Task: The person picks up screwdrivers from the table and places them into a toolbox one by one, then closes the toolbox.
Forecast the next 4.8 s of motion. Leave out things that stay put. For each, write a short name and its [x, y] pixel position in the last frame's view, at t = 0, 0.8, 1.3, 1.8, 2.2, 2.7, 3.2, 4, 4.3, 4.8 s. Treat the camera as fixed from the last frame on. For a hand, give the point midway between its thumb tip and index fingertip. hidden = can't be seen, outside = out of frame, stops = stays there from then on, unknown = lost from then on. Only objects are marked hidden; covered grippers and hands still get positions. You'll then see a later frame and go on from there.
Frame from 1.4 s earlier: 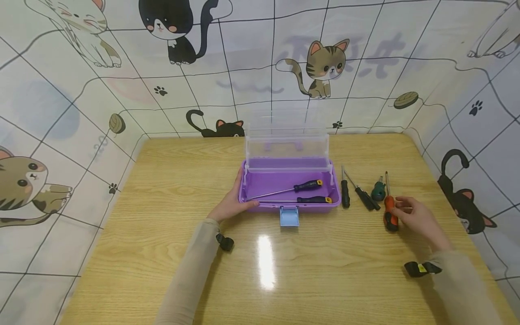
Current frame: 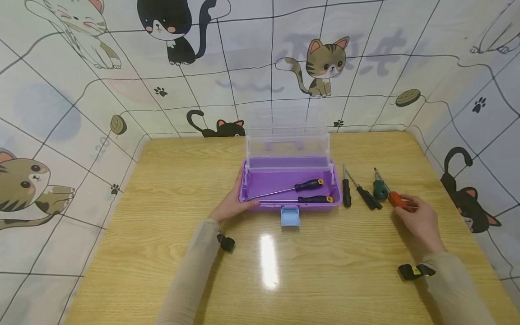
red and black handled screwdriver: [395, 197] [404, 191] [401, 185] [396, 179] [389, 178] [378, 175] [364, 175] [337, 180] [326, 181] [309, 186]
right hand: [402, 201] [415, 195] [412, 189] [408, 185] [400, 183] [389, 181] [376, 179] [350, 183] [340, 186] [322, 188]

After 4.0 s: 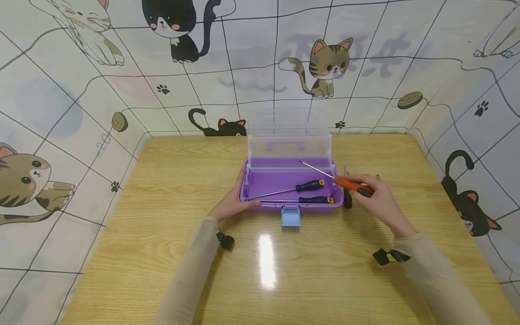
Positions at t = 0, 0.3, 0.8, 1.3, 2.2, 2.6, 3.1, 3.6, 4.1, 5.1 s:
red and black handled screwdriver: [339, 181] [328, 182] [311, 186] [299, 190] [294, 193] stops
right hand: [351, 184] [341, 187] [324, 189] [311, 191] [309, 188] [321, 184] [345, 178] [366, 176] [376, 176] [387, 179]

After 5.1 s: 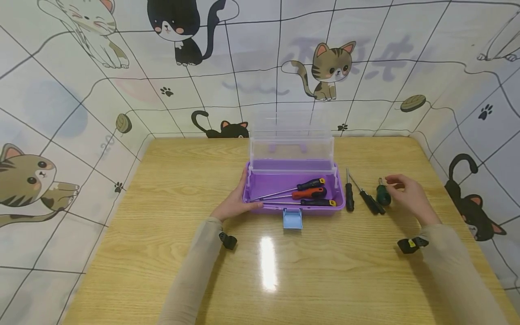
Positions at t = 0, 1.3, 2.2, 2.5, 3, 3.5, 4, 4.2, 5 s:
stubby green screwdriver: [383, 193] [385, 188] [382, 182] [379, 181] [373, 176] [367, 169] [357, 154] [348, 149] [322, 135]
right hand: [390, 182] [388, 189] [386, 182] [384, 180] [378, 176] [371, 168] [362, 154] [352, 148] [326, 136]

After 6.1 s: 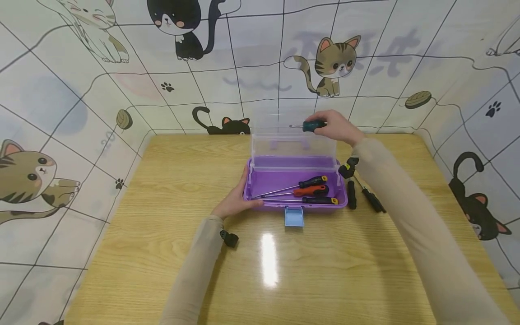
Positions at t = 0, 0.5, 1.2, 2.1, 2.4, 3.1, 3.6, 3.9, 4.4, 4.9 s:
stubby green screwdriver: [310, 126] [303, 129] stops
right hand: [314, 126] [306, 129] [305, 126] [322, 124] [329, 127] [345, 136] [355, 147] [360, 154] [367, 166] [364, 180]

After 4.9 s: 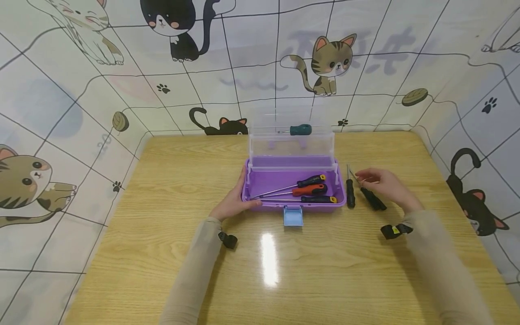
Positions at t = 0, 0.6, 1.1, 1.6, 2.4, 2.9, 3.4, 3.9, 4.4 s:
slim black screwdriver: [350, 187] [350, 187] [349, 186] [351, 186] [350, 183] [354, 177] [359, 169] [359, 162] [353, 159]
right hand: [362, 179] [358, 185] [355, 187] [356, 189] [357, 190] [361, 185] [368, 178] [370, 171] [365, 166]

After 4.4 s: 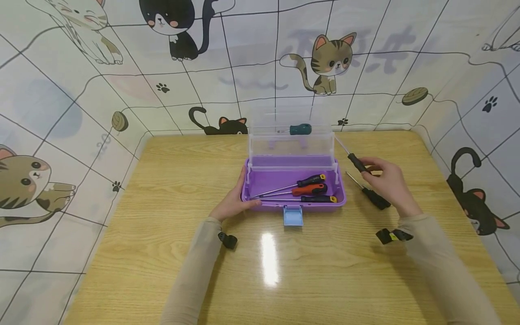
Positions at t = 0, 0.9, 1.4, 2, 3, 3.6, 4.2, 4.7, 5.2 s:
slim black screwdriver: [353, 158] [333, 155] [325, 154] [313, 154] [292, 160] [290, 163] stops
right hand: [365, 165] [348, 160] [340, 158] [328, 157] [308, 160] [314, 157] [332, 159] [343, 163] [357, 169]

